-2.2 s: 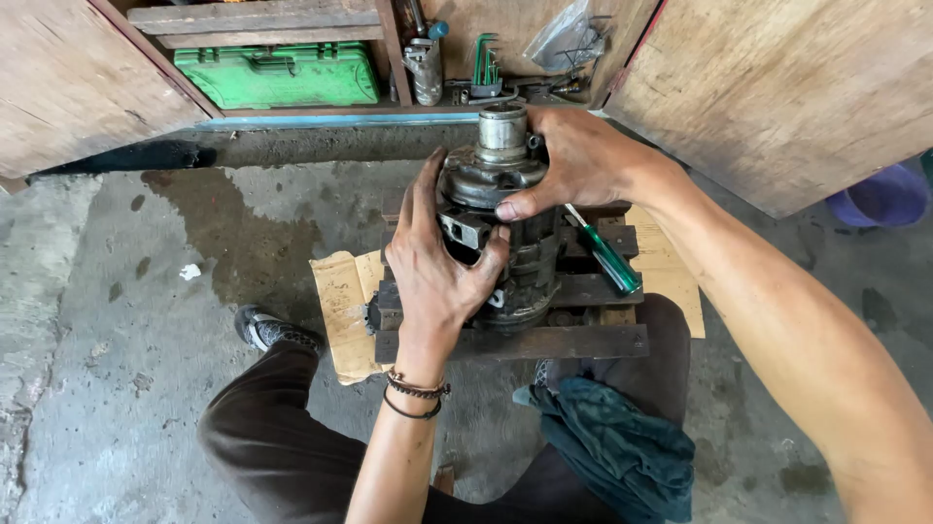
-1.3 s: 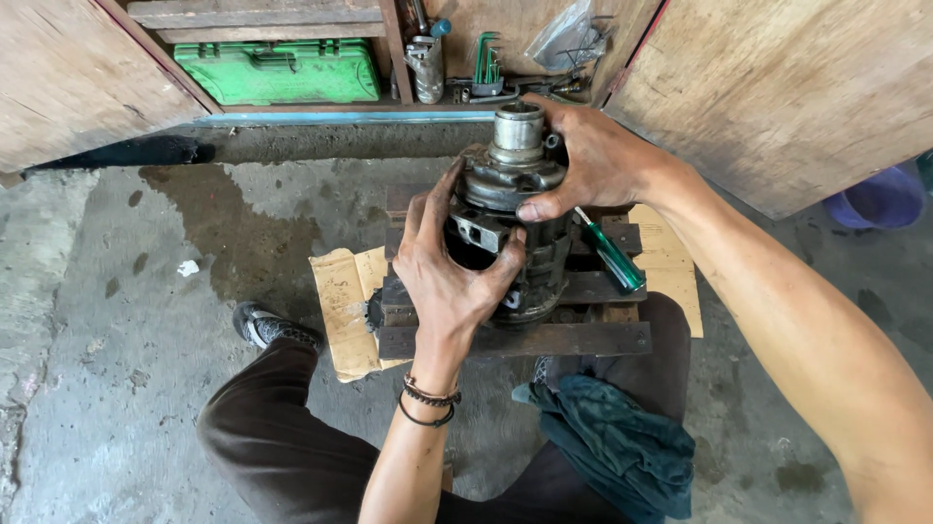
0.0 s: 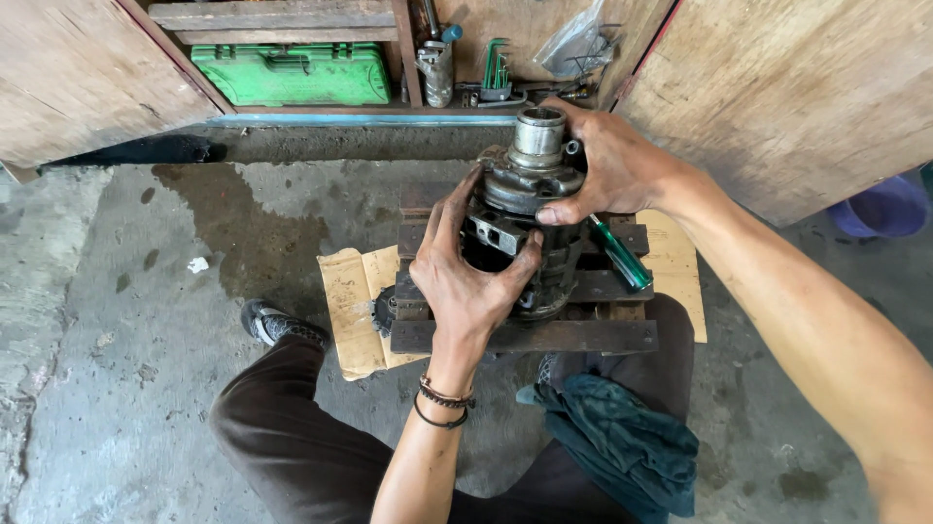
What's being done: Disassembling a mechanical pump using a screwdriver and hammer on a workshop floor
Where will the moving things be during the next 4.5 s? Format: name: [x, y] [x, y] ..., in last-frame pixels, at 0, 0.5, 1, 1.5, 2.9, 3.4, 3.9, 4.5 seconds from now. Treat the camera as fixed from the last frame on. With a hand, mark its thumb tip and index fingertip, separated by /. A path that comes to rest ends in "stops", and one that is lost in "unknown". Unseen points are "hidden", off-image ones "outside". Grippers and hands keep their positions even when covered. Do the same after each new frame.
black T-handle socket wrench: [571, 147] [569, 143] [566, 134] [566, 133] [656, 167] [654, 176] [636, 206] [619, 232]
left hand: [535, 240]/[478, 171] [541, 235]/[482, 164] [530, 226]/[475, 165] [531, 223]/[479, 162] [527, 216]/[475, 159] [535, 206]/[483, 154] [534, 206]/[483, 151] [543, 202]/[488, 143]
right hand: [547, 218]/[519, 133] [531, 215]/[520, 134] [547, 201]/[517, 112] [547, 202]/[522, 112] [560, 176]/[567, 143] [596, 164]/[597, 139] [593, 162]/[593, 158] [591, 177]/[585, 172]

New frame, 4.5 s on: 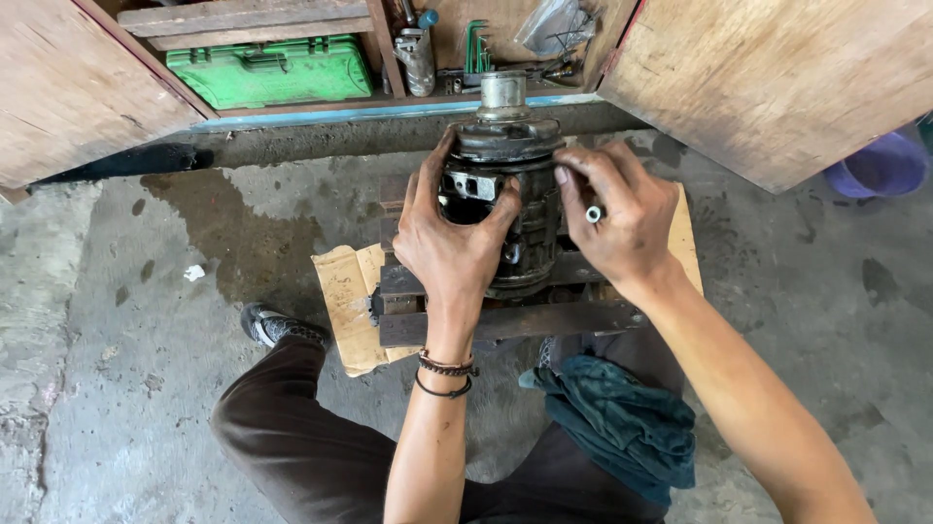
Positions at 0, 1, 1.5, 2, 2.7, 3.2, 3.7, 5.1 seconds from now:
green-handled screwdriver: [596, 233] [596, 233] [597, 229] [629, 278] [620, 266] [612, 260] [643, 190] [641, 205]
black T-handle socket wrench: [595, 214] [710, 212] [714, 284] [727, 384] [672, 384] [663, 391] [743, 263] [736, 255]
right hand: [563, 159]/[556, 154] [648, 194]/[654, 175] [607, 259]/[627, 247] [684, 337]/[694, 314] [660, 325]/[695, 295] [669, 334]/[688, 270] [719, 236]/[710, 200] [737, 251]/[734, 255]

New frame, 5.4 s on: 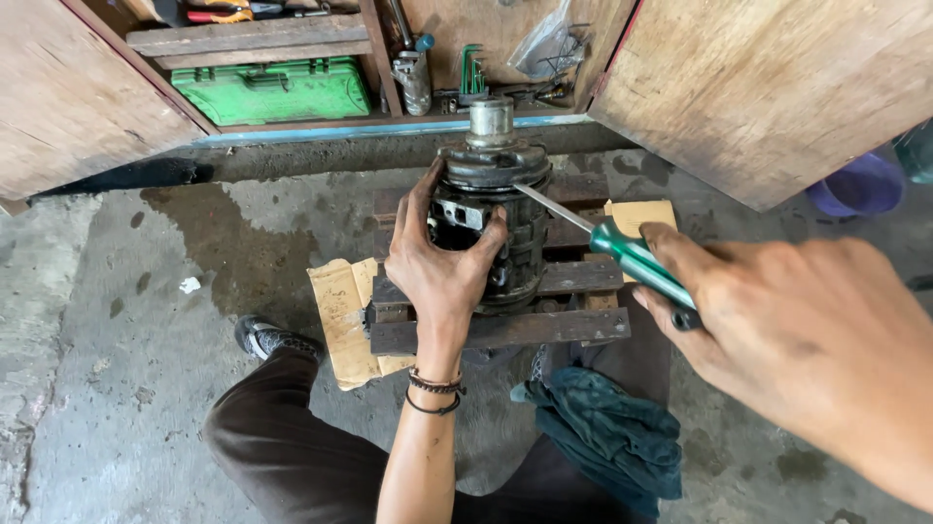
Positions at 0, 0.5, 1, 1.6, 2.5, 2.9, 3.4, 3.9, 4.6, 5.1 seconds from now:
green-handled screwdriver: [608, 239] [660, 247] [646, 249] [629, 265] [615, 292] [628, 282] [624, 286] [623, 292] [639, 260] [644, 240]
black T-handle socket wrench: [687, 319] [773, 341] [739, 350] [704, 385] [668, 402] [698, 399] [688, 406] [689, 416] [745, 371] [776, 325]
left hand: [496, 219]/[440, 163] [496, 221]/[440, 166] [497, 221]/[438, 166] [495, 221]/[439, 166] [496, 222]/[437, 166] [499, 224]/[435, 184] [498, 228]/[444, 195] stops
right hand: [692, 302]/[692, 243] [721, 293]/[715, 243] [705, 308]/[692, 244] [675, 327]/[676, 262] [645, 337]/[654, 297] [662, 334]/[670, 298] [657, 339]/[665, 296] [658, 345]/[662, 298] [698, 318]/[683, 257] [727, 287]/[684, 232]

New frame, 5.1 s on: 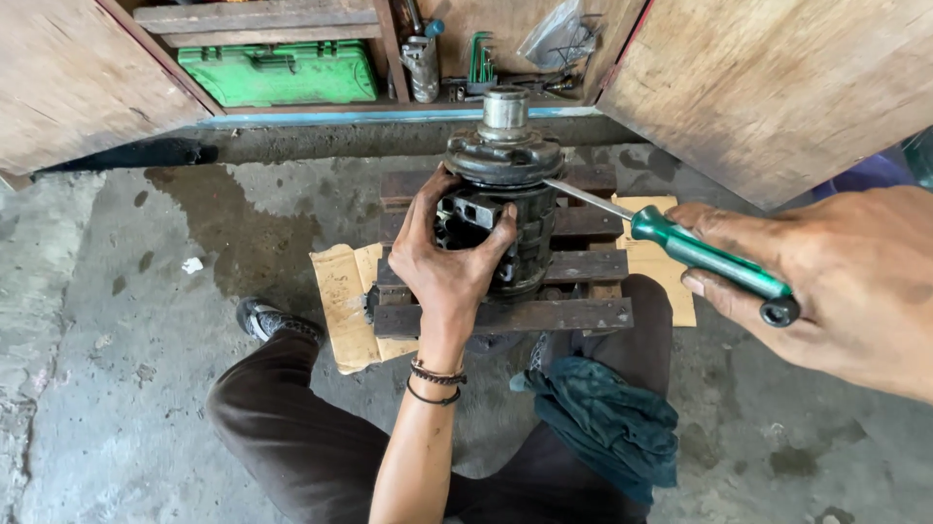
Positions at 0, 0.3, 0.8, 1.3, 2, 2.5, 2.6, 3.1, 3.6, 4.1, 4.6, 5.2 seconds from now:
metal pump body: [500, 198] [501, 199] [498, 197] [500, 197] [497, 193] [495, 210] [497, 214] [497, 243] [491, 252] [499, 256] [498, 262] [505, 262]
green-handled screwdriver: [650, 224] [658, 214] [659, 211] [681, 214] [601, 261] [588, 266] [588, 264] [526, 220] stops
black T-handle socket wrench: [780, 311] [801, 285] [797, 290] [800, 298] [621, 323] [705, 332] [712, 325] [606, 219] [587, 243] [587, 245] [583, 255] [594, 262]
left hand: [505, 214]/[457, 176] [506, 212]/[458, 176] [506, 204]/[456, 174] [509, 204]/[459, 174] [506, 206]/[455, 173] [507, 236]/[455, 213] [509, 244]/[456, 223] [509, 298]/[457, 281] [512, 311]/[433, 282] [533, 323]/[493, 194] [534, 331]/[494, 210] [521, 336]/[501, 226]
right hand: [732, 273]/[691, 217] [732, 271]/[702, 232] [725, 253]/[699, 196] [724, 258]/[714, 209] [607, 293]/[620, 255] [588, 312]/[599, 276] [590, 303]/[602, 271] [547, 203]/[550, 194] [532, 213]/[533, 195] [534, 219]/[531, 203] [531, 232]/[530, 216] [543, 246]/[538, 217]

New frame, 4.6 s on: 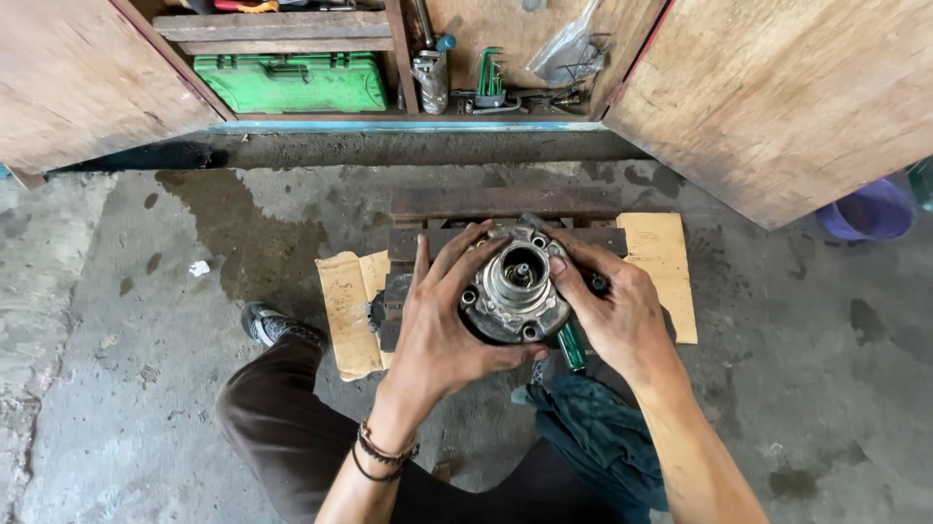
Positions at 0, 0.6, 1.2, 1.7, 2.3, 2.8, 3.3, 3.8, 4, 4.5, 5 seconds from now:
black T-handle socket wrench: [598, 282] [607, 289] [604, 297] [616, 317] [622, 324] [610, 299] [633, 219] [624, 232] [633, 242] [631, 247] [619, 263]
left hand: [548, 357]/[512, 236] [534, 361]/[516, 251] [525, 351]/[487, 226] [513, 339]/[480, 240] [520, 348]/[465, 235] [489, 371]/[494, 238] [498, 352]/[496, 252] [499, 359]/[496, 254] [497, 358]/[495, 254] [495, 363]/[496, 253] [522, 334]/[469, 256]
right hand: [548, 259]/[545, 241] [557, 272]/[552, 241] [565, 286]/[557, 250] [560, 344]/[574, 269] [552, 360]/[575, 263] [554, 372]/[545, 238] [530, 355]/[508, 251] [506, 316]/[507, 249] [506, 312]/[509, 252] [499, 301]/[507, 252] [500, 311]/[485, 259]

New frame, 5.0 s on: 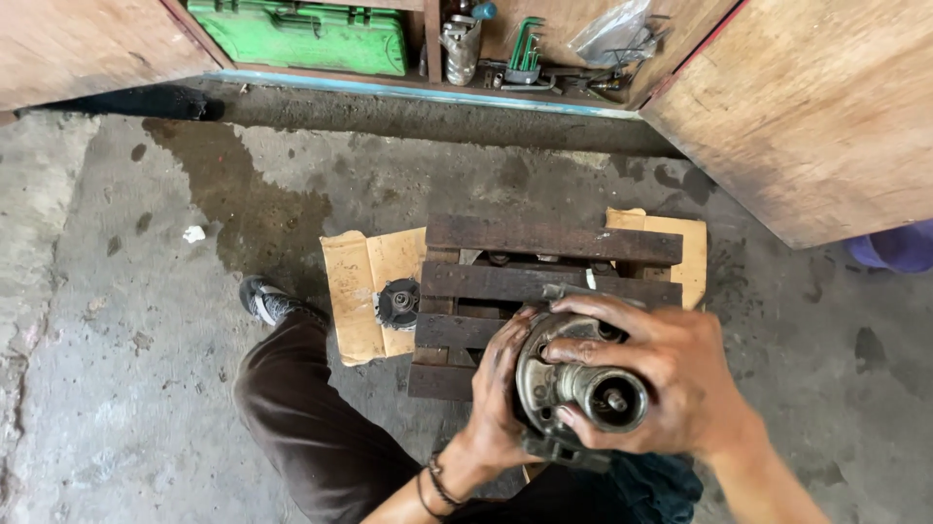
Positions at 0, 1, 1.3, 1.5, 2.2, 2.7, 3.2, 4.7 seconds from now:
metal pump body: [577, 383] [587, 376] [592, 373] [594, 373] [589, 375] [604, 396] [614, 416] [617, 407]
black T-handle socket wrench: [728, 382] [688, 403] [676, 409] [674, 420] [828, 418] [840, 447] [799, 461] hidden
left hand: [582, 420]/[529, 332] [561, 450]/[541, 321] [560, 440]/[545, 324] [557, 419]/[547, 324] [610, 459]/[543, 359] [639, 471]/[597, 339] [636, 492]/[612, 351] [644, 489]/[617, 337]
right hand: [570, 417]/[554, 349] [585, 429]/[628, 315] [583, 433]/[630, 325] [588, 416]/[640, 332] [888, 450]/[868, 456] [907, 461]/[862, 443] [871, 433]/[813, 427] [697, 395]/[686, 353]

